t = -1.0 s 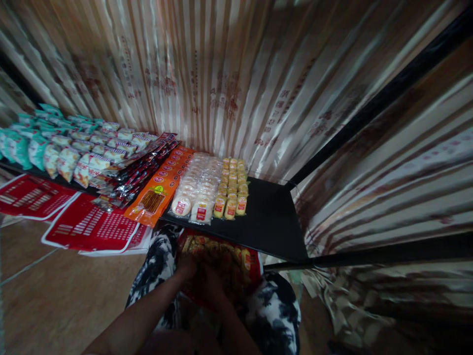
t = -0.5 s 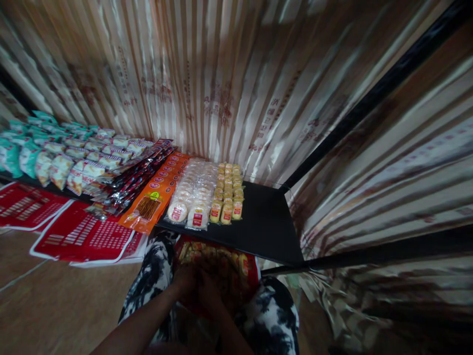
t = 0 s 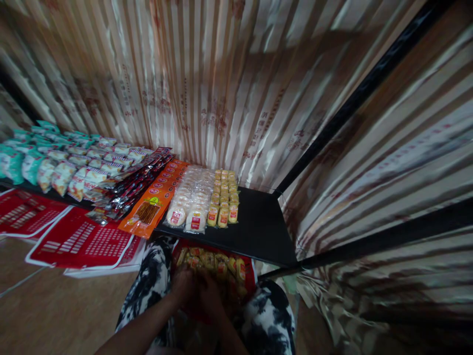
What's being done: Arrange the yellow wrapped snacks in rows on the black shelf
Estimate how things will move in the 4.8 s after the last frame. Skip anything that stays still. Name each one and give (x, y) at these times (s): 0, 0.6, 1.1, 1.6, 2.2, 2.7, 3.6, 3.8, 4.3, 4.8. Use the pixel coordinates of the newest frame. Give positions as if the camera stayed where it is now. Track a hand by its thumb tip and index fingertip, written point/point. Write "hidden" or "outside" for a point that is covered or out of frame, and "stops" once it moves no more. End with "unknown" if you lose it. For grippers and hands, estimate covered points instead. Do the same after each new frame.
yellow wrapped snack: hidden (205, 269) (217, 258) (223, 252) (223, 252) (228, 253) (237, 223) (235, 221) (233, 219) (233, 218)
left hand: (194, 275)/(196, 278) (204, 253)/(206, 261) (213, 250)/(214, 250) (226, 255)/(224, 249) (225, 254)/(223, 247) (230, 262)/(223, 251) (224, 241)/(230, 229) (224, 239)/(230, 227) (222, 238)/(229, 224) (230, 234)/(235, 225)
right hand: (202, 285)/(196, 272) (212, 269)/(211, 259) (219, 266)/(221, 256) (228, 266)/(225, 255) (230, 264)/(231, 258) (239, 254)/(244, 248) (239, 225)/(241, 216) (238, 222)/(239, 214) (235, 223)/(237, 214) (235, 224)/(236, 220)

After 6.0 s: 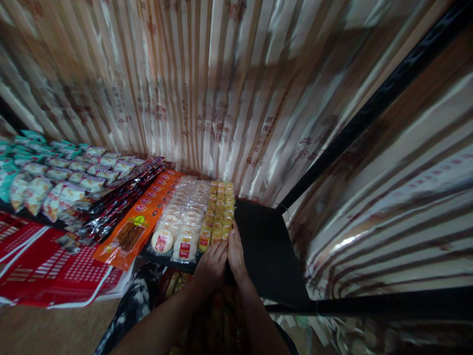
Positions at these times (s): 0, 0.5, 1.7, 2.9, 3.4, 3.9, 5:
right hand: (234, 231)/(232, 221) (238, 221)/(235, 213) (238, 213)/(236, 206) (243, 206)/(240, 201) unknown

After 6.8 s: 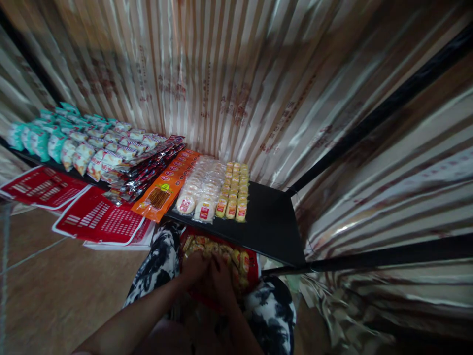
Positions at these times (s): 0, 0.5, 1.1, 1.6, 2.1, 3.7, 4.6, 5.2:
yellow wrapped snack: hidden (221, 253) (232, 235) (233, 220) (223, 213) stops
left hand: (207, 256)/(204, 259) (216, 251)/(216, 252) (223, 243)/(229, 237) (227, 228)/(229, 220) (221, 225)/(221, 214) unknown
right hand: (212, 261)/(209, 252) (221, 260)/(223, 249) (236, 241)/(236, 233) (236, 224)/(237, 219) (227, 219)/(229, 213) (211, 265)/(208, 257) (207, 260)/(203, 252) (222, 262)/(225, 249)

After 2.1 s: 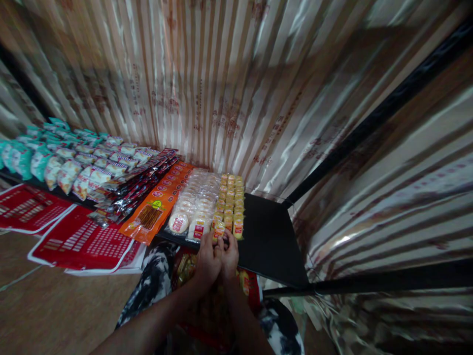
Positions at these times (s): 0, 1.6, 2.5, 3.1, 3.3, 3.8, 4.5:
yellow wrapped snack: hidden hidden hidden (209, 274) (210, 278) (223, 275) (229, 239)
right hand: (222, 238)/(224, 231) (207, 291)/(203, 281) (202, 285)/(198, 274) (218, 289)/(221, 273) (225, 287)/(229, 272) unknown

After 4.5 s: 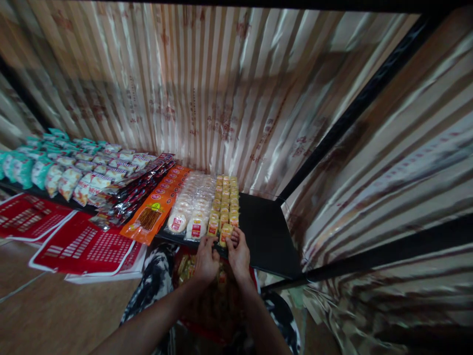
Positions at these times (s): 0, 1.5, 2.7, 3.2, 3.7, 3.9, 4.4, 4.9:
left hand: (213, 254)/(219, 240) (213, 257)/(217, 241) (201, 320)/(208, 313) (198, 287)/(202, 285) (200, 260)/(205, 258) (200, 258)/(204, 253) (202, 255)/(205, 252) unknown
right hand: (229, 237)/(233, 228) (228, 245)/(225, 242) (210, 308)/(207, 310) (212, 296)/(208, 293) (206, 271)/(203, 264) (203, 261)/(201, 260) (208, 264)/(203, 265) (221, 276)/(217, 271)

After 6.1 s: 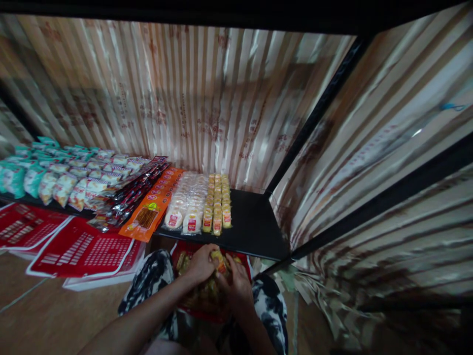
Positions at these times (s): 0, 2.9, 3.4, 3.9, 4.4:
yellow wrapped snack: (219, 261) (227, 226) hidden hidden hidden
left hand: (214, 260)/(218, 250) (260, 281)/(262, 273) (231, 233)/(237, 222) (230, 231)/(234, 219) (227, 229)/(233, 218)
right hand: (221, 272)/(225, 256) (232, 229)/(231, 226) (247, 218)/(240, 215) (240, 206)/(235, 206) (230, 190)/(234, 187)

